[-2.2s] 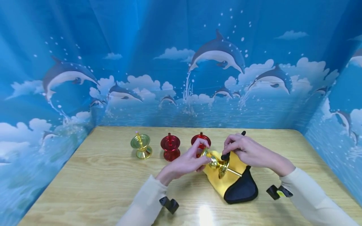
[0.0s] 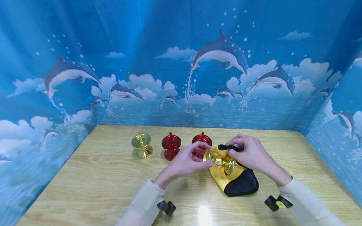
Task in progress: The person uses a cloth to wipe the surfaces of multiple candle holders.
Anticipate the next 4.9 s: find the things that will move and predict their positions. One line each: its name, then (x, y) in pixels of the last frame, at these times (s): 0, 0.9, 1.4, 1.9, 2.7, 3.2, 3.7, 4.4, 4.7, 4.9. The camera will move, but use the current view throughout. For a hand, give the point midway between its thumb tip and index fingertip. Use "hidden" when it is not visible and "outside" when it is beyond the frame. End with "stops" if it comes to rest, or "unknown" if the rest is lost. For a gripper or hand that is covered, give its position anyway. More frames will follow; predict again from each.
gold candle holder: (221, 162) (221, 146) (210, 130) (215, 133) (217, 135) (219, 137) (218, 141) (220, 138) (219, 136) (218, 134)
yellow and black cloth: (234, 175) (234, 172) (234, 169) (234, 171) (229, 170) (230, 169) (229, 172) (229, 172) (229, 172) (227, 170)
left hand: (212, 156) (208, 148) (200, 136) (207, 138) (208, 138) (211, 139) (214, 143) (212, 140) (209, 138) (206, 137)
right hand: (227, 150) (230, 141) (237, 143) (226, 143) (220, 149) (221, 145) (219, 144) (220, 145) (219, 147) (217, 149)

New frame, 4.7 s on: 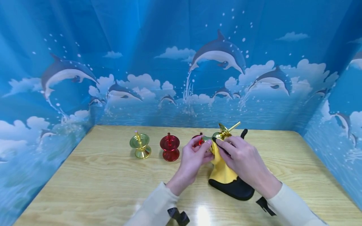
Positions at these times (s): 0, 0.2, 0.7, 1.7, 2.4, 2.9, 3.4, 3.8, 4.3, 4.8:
gold candle holder: (218, 136) (216, 134) (217, 133) (221, 136) (229, 144) (234, 158) (231, 163) stops
yellow and black cloth: (227, 172) (225, 170) (228, 169) (232, 173) (228, 172) (227, 171) (232, 172) (236, 170) stops
left hand: (207, 138) (204, 137) (209, 138) (209, 139) (216, 141) (223, 152) (224, 157) stops
right hand: (217, 147) (216, 149) (225, 149) (230, 152) (235, 155) (235, 153) (234, 151) (234, 151) (223, 148) (224, 153)

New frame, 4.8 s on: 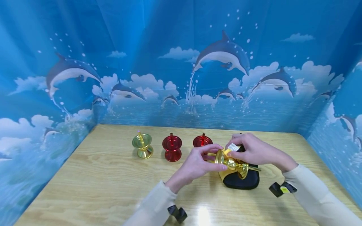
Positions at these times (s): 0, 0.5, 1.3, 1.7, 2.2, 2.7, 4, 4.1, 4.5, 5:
gold candle holder: (233, 164) (234, 166) (232, 167) (231, 164) (228, 159) (228, 155) (233, 160) (233, 160) (237, 170) (234, 170)
yellow and black cloth: (240, 173) (241, 173) (239, 163) (248, 161) (255, 163) (258, 169) (257, 172) (257, 172) (261, 175) (259, 176)
left hand: (226, 158) (227, 160) (226, 162) (223, 162) (219, 159) (219, 157) (228, 165) (228, 165) (235, 168) (241, 168)
right hand: (226, 155) (229, 158) (233, 158) (242, 144) (255, 142) (255, 147) (255, 158) (255, 158) (257, 162) (253, 163)

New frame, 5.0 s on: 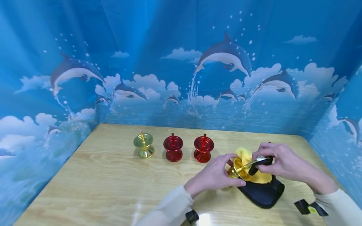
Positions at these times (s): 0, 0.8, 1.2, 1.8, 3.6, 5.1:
gold candle holder: (235, 171) (232, 172) (232, 172) (232, 166) (238, 155) (237, 155)
yellow and black cloth: (260, 178) (258, 178) (259, 176) (262, 175) hidden (307, 155)
left hand: (242, 169) (241, 171) (240, 170) (238, 163) (243, 151) (242, 148)
right hand: (254, 165) (249, 164) (258, 157) (273, 174) unknown

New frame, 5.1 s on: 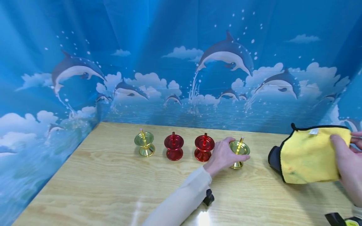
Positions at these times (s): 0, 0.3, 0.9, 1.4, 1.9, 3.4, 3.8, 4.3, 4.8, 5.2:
yellow and black cloth: (308, 155) (306, 156) (304, 160) (302, 166) (292, 170) (258, 178) (248, 182) (245, 183) (245, 188) (242, 192)
red candle holder: (204, 148) (204, 148) (204, 148) (204, 148) (205, 147) (218, 160) (220, 163) (219, 163) (220, 166) (217, 167)
left hand: (242, 147) (243, 148) (234, 144) (209, 138) (205, 142) (225, 162) (228, 166) (229, 165) (229, 167) (226, 169)
right hand: (342, 134) (334, 135) (330, 136) (331, 137) (309, 140) (264, 158) (245, 162) (237, 159) (230, 162) (224, 167)

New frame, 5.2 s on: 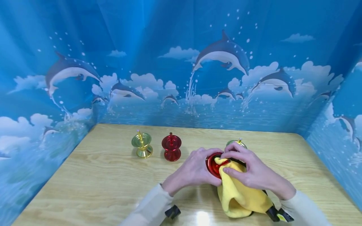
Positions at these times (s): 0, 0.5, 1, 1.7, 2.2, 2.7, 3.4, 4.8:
yellow and black cloth: (240, 191) (240, 193) (238, 192) (238, 189) (235, 193) (235, 192) (236, 192) (232, 186)
red candle holder: (215, 166) (213, 168) (211, 169) (211, 170) (207, 171) (205, 172) (205, 172) (200, 163)
left hand: (224, 168) (223, 170) (219, 167) (217, 167) (213, 172) (214, 171) (210, 174) (204, 167)
right hand: (222, 167) (220, 168) (224, 163) (224, 160) (224, 163) (223, 161) (223, 162) (226, 157)

